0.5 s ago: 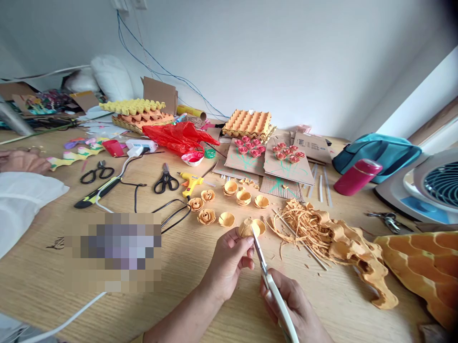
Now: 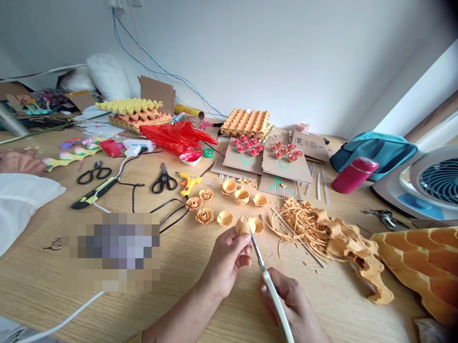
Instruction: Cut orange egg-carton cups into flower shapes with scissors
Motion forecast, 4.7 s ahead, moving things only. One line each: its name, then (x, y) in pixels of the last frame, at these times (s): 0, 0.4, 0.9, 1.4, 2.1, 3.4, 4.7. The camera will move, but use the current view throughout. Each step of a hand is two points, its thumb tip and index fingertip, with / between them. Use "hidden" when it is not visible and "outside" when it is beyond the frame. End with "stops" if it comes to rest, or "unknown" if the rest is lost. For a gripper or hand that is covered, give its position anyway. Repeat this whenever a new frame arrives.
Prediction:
orange egg-carton cup with petal slits: (245, 226) (237, 218) (245, 224) (246, 227) (248, 228) (242, 226) (250, 229)
left hand: (255, 236)/(248, 240) (237, 225)/(234, 228) (244, 230)/(244, 233) (253, 235)/(247, 239) (256, 239)/(249, 243) (238, 230)/(240, 228) (255, 241)/(251, 243)
right hand: (258, 283)/(272, 304) (262, 287)/(268, 305) (263, 285)/(265, 302) (263, 290)/(264, 303) (264, 290)/(263, 301) (267, 296)/(263, 307) (264, 289)/(267, 300)

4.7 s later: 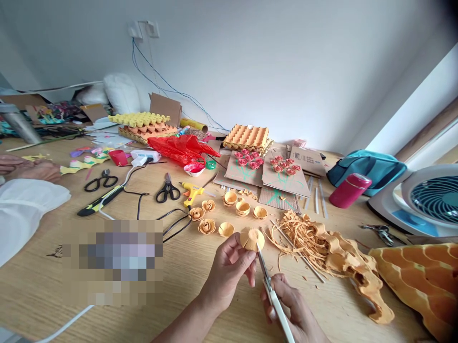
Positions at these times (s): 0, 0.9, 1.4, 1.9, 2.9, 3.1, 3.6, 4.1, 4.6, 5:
left hand: (257, 251)/(252, 253) (259, 250)/(253, 252) (258, 248)/(253, 250) (256, 248)/(252, 250) (244, 245)/(246, 247) (252, 247)/(246, 249) (257, 250)/(249, 253) (258, 252)/(250, 254) (258, 251)/(250, 253) (257, 248)/(251, 250)
right hand: (265, 302)/(268, 314) (267, 302)/(263, 312) (266, 299)/(270, 316) (265, 298)/(280, 315) (259, 305)/(276, 316) (261, 304)/(272, 316) (264, 305)/(266, 317) (264, 306)/(268, 317) (266, 305)/(268, 318) (266, 301)/(274, 321)

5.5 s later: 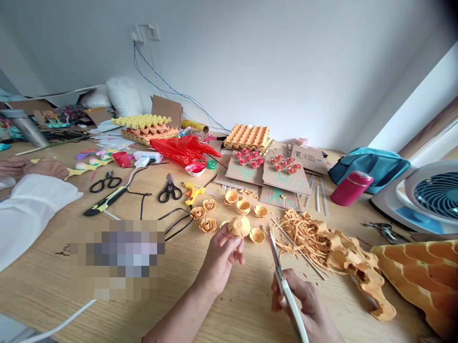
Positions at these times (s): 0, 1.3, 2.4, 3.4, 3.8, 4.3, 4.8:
white-handled scissors: (281, 276) (279, 256) (283, 253) (281, 252) (283, 252) (292, 255) (291, 254)
left hand: (244, 237)/(240, 233) (245, 237)/(245, 242) (226, 235)/(228, 236) (241, 235)/(242, 239) (231, 232)/(237, 228) (222, 219)/(225, 220) (255, 247)/(261, 236)
right hand: (274, 294)/(277, 308) (280, 276)/(288, 285) (283, 271)/(291, 281) (284, 273)/(291, 281) (285, 273)/(293, 282) (289, 275)/(293, 280) (290, 273)/(293, 280)

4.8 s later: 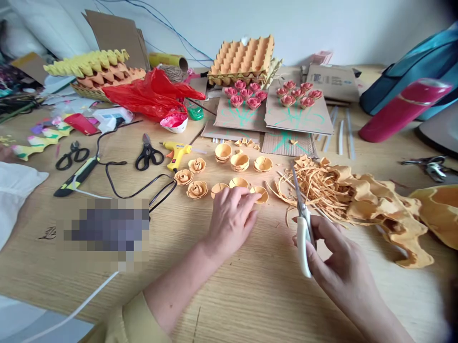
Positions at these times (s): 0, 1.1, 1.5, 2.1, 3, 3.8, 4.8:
white-handled scissors: (302, 214) (305, 212) (291, 219) (277, 226) (276, 228) (278, 233) (294, 221)
orange egg-carton cup: (260, 194) (272, 222) (259, 212) (255, 206) (267, 216) (270, 220) (261, 220)
left hand: (255, 209)/(262, 196) (270, 231)/(268, 233) (258, 209)/(256, 212) (254, 207)/(253, 210) (266, 221)/(264, 221) (266, 223)/(266, 224) (261, 221)/(254, 221)
right hand: (299, 237)/(303, 243) (299, 238)/(298, 233) (289, 240)/(297, 246) (280, 247)/(291, 246) (276, 258)/(285, 244) (280, 263)/(297, 260) (290, 242)/(294, 245)

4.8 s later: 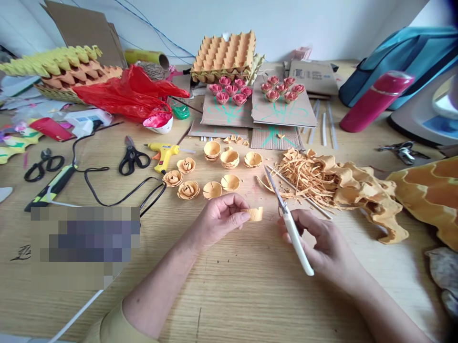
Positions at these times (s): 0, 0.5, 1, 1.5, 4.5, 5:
white-handled scissors: (286, 212) (280, 219) (280, 230) (299, 199) hidden (275, 222)
orange egg-carton cup: (254, 214) (250, 216) (248, 217) (258, 224) (245, 207) (240, 200)
left hand: (254, 216)/(247, 216) (250, 215)/(237, 219) (246, 218)/(235, 219) (260, 224)/(248, 225) (254, 223)/(251, 195) (246, 212)/(241, 188)
right hand: (283, 233)/(287, 236) (294, 239)/(282, 252) (296, 249)/(282, 265) (289, 231)/(282, 218) unknown

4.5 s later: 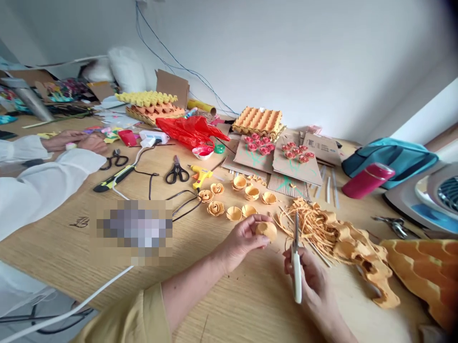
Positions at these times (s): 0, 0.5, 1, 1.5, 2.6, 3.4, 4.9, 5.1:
white-handled scissors: hidden (284, 251) (279, 252) (280, 253) (281, 255) (312, 234) (279, 243) (278, 244)
orange egg-carton cup: (266, 230) (263, 222) (265, 226) (270, 232) (269, 227) (279, 244) (266, 223) (265, 226)
left hand: (273, 241)/(270, 222) (268, 232)/(264, 215) (272, 237)/(268, 219) (278, 245)/(274, 225) (272, 239)/(270, 215) (281, 249)/(281, 233) (266, 229)/(262, 225) (265, 229)/(264, 224)

